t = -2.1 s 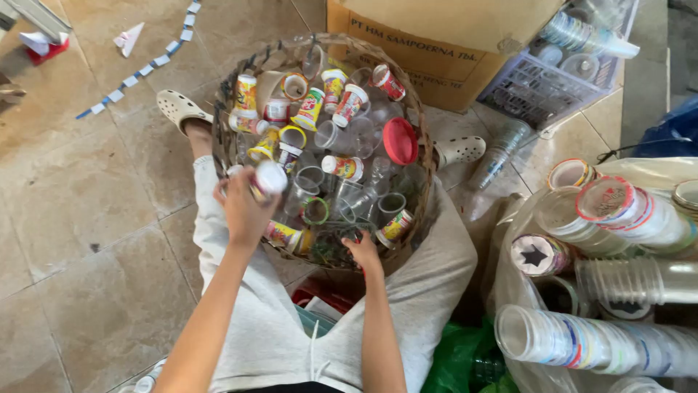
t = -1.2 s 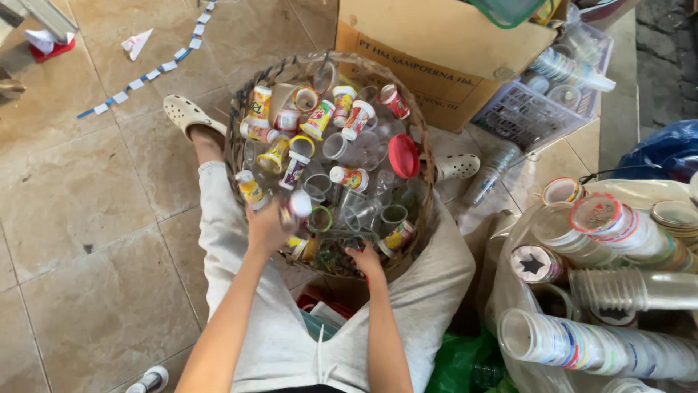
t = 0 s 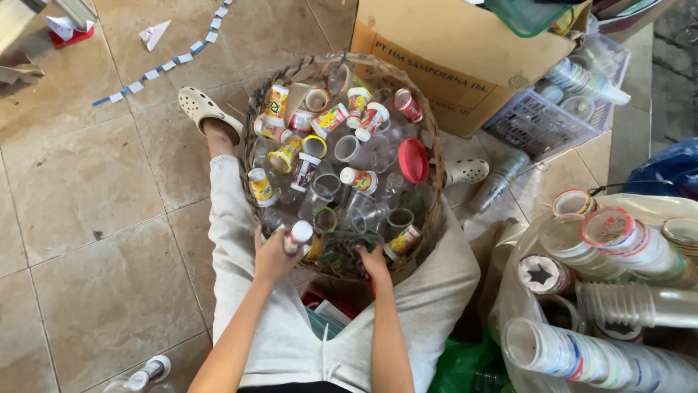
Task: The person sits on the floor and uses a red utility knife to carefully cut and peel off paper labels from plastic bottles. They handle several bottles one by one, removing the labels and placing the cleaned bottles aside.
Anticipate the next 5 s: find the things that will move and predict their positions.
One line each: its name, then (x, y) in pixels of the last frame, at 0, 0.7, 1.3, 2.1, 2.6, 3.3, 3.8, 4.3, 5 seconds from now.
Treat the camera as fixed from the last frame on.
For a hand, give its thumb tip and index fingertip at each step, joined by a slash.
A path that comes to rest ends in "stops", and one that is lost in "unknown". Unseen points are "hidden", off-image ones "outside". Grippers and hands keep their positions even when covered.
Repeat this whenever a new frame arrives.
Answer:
purple-labeled white plastic cup: (297, 237) (302, 241) (306, 226) (317, 213) (319, 197) (316, 191) (319, 151) (354, 156) (353, 157)
red utility knife: (373, 282) (373, 270) (372, 258) (367, 271) (366, 253) (364, 266) (387, 199) (377, 203) (384, 196)
round woven basket of plastic cups: (341, 166) (343, 166) (334, 172) (342, 160) (341, 145) (342, 145) (337, 139) stops
left hand: (302, 251)/(288, 233) (312, 246)/(296, 233) (314, 233)/(298, 220) (324, 227)/(309, 209) (325, 211)/(310, 193) (319, 213)/(301, 188) (320, 138)/(329, 144) (360, 143)/(372, 152) (372, 157)/(375, 157)
right hand: (358, 246)/(375, 245) (362, 246)/(378, 239) (362, 256)/(368, 262) (364, 247)/(365, 256) (362, 241)/(362, 249) (357, 241)/(356, 255) (373, 187)/(384, 198) (351, 193)/(366, 197) (367, 181)/(373, 194)

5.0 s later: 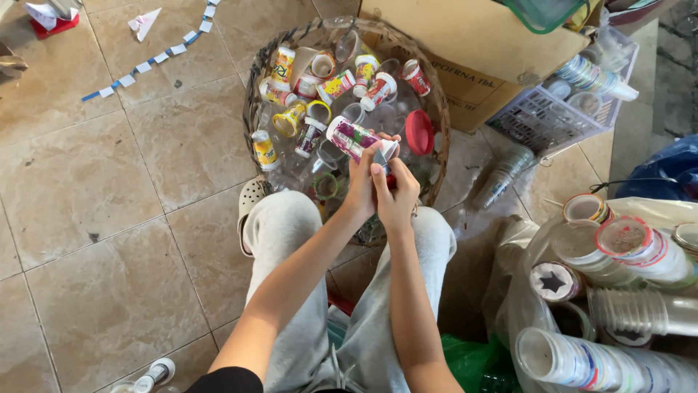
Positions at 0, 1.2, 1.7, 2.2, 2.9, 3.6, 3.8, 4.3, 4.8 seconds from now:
purple-labeled white plastic cup: (358, 141) (357, 139) (352, 140) (345, 142) (350, 144) (356, 143) (356, 141) (357, 130) (362, 126)
red utility knife: (390, 180) (387, 174) (382, 172) (375, 175) (377, 178) (382, 180) (380, 182) (399, 188) (411, 192)
left hand: (378, 141)/(381, 140) (368, 137)/(375, 137) (374, 142)/(376, 142) (369, 136)/(370, 136) (375, 142)/(374, 141) (385, 146)/(383, 144) (383, 150)/(376, 141) (378, 133)/(374, 128) (384, 144)/(378, 124)
right hand: (374, 165)/(378, 178) (366, 162)/(375, 178) (367, 166)/(372, 179) (368, 166)/(371, 180) (382, 160)/(380, 176) (393, 160)/(385, 178) (396, 158)/(388, 178) (421, 150)/(405, 172) (431, 147)/(423, 166)

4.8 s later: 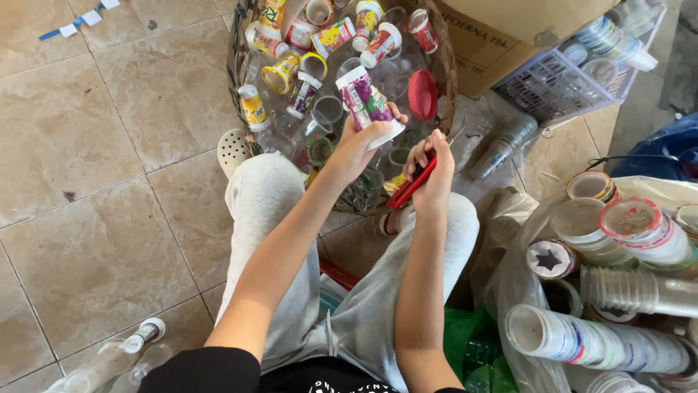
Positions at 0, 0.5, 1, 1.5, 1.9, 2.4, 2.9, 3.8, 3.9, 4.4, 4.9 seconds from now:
purple-labeled white plastic cup: (366, 105) (363, 104) (364, 109) (365, 112) (364, 106) (347, 91) (361, 93) (376, 111) (376, 111) (375, 114) (371, 115)
red utility knife: (416, 180) (398, 173) (402, 175) (406, 177) (410, 175) (415, 180) (405, 166) (390, 172) stops
left hand: (390, 127)/(385, 103) (392, 122)/(385, 104) (397, 129)/(392, 117) (401, 129)/(385, 107) (403, 136)/(382, 101) (359, 94)/(371, 87) (364, 94)/(373, 88) (392, 115)/(395, 115) (393, 116)/(396, 116) (396, 117)/(398, 118) (386, 127)/(379, 126)
right hand: (441, 132)/(431, 152) (394, 139)/(391, 137) (405, 140)/(394, 154) (415, 140)/(407, 138) (406, 139)/(405, 139) (412, 140)/(399, 160) (380, 147)/(385, 154) (365, 152)/(366, 137) (366, 152)/(367, 137) (373, 148)/(374, 136) (371, 148)/(373, 137)

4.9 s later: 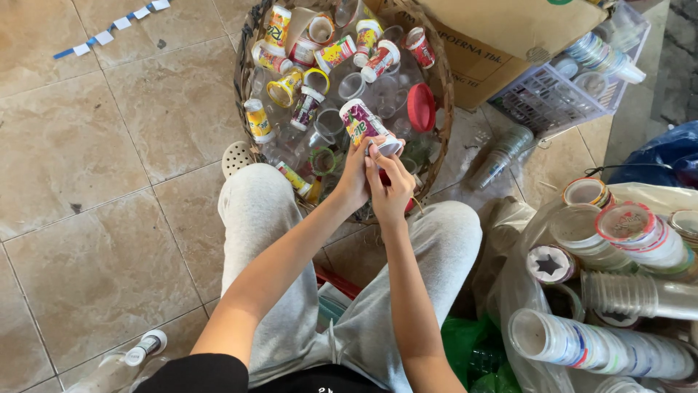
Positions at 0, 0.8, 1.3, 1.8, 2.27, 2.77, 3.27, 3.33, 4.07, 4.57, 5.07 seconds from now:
purple-labeled white plastic cup: (366, 127) (366, 129) (363, 131) (357, 132) (355, 133) (349, 127) (360, 127) (361, 126) (360, 132) (360, 131) (358, 123)
right hand: (367, 158)/(368, 147) (366, 160)/(368, 153) (364, 157)/(366, 150) (367, 156)/(368, 151) (364, 159)/(365, 153) (353, 163)/(355, 157) (362, 158)/(364, 147) (363, 157)/(365, 146) (361, 160)/(363, 157) (383, 149)/(378, 148) (364, 148)/(365, 142)

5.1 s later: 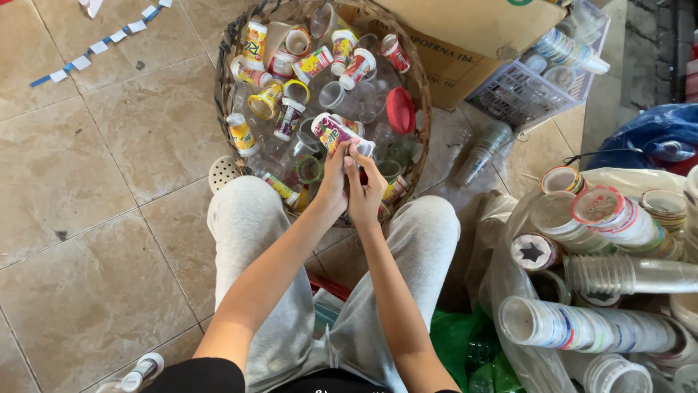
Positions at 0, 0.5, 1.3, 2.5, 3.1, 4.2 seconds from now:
purple-labeled white plastic cup: (339, 136) (339, 136) (340, 140) (339, 136) (343, 141) (310, 130)
red utility knife: (363, 177) (366, 178) (368, 181) (369, 181) (374, 175) (375, 201)
left hand: (361, 139)/(357, 146) (362, 138)/(358, 144) (359, 142)/(357, 147) (359, 138)/(354, 145) (360, 136)/(356, 142) (325, 125)/(327, 129)
right hand: (347, 160)/(348, 155) (352, 162)/(352, 159) (354, 164)/(354, 162) (348, 165)/(350, 165) (365, 156)/(361, 157) (399, 157)/(386, 179)

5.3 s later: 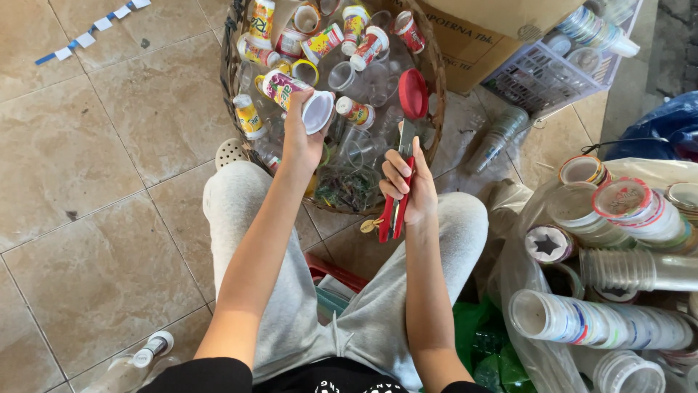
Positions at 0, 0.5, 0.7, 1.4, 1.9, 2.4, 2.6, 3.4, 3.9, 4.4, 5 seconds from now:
purple-labeled white plastic cup: (296, 97) (295, 97) (296, 97) (298, 93) (296, 93) (310, 93) (334, 101) (367, 125) (360, 122) (355, 121) (353, 120)
red utility knife: (398, 188) (395, 188) (392, 188) (392, 187) (392, 186) (393, 182) (393, 180) (389, 177) (392, 171) (386, 166) (385, 165)
left hand: (309, 86)/(313, 92) (308, 85)/(312, 90) (309, 84)/(312, 90) (310, 81)/(315, 87) (308, 80)/(314, 86) (314, 80)/(323, 86) (332, 87)/(343, 96) (389, 126)/(389, 128) (383, 125)/(380, 131) (375, 123)/(370, 130) (366, 115)/(368, 120)
right hand: (424, 134)/(412, 160) (419, 133)/(409, 164) (415, 134)/(406, 166) (404, 147)/(399, 116) (406, 145)/(399, 120) (409, 141)/(393, 127) (403, 145)/(394, 142) (370, 155)/(373, 150) (374, 152)/(376, 153) (369, 147)/(368, 149) (370, 143)/(368, 147)

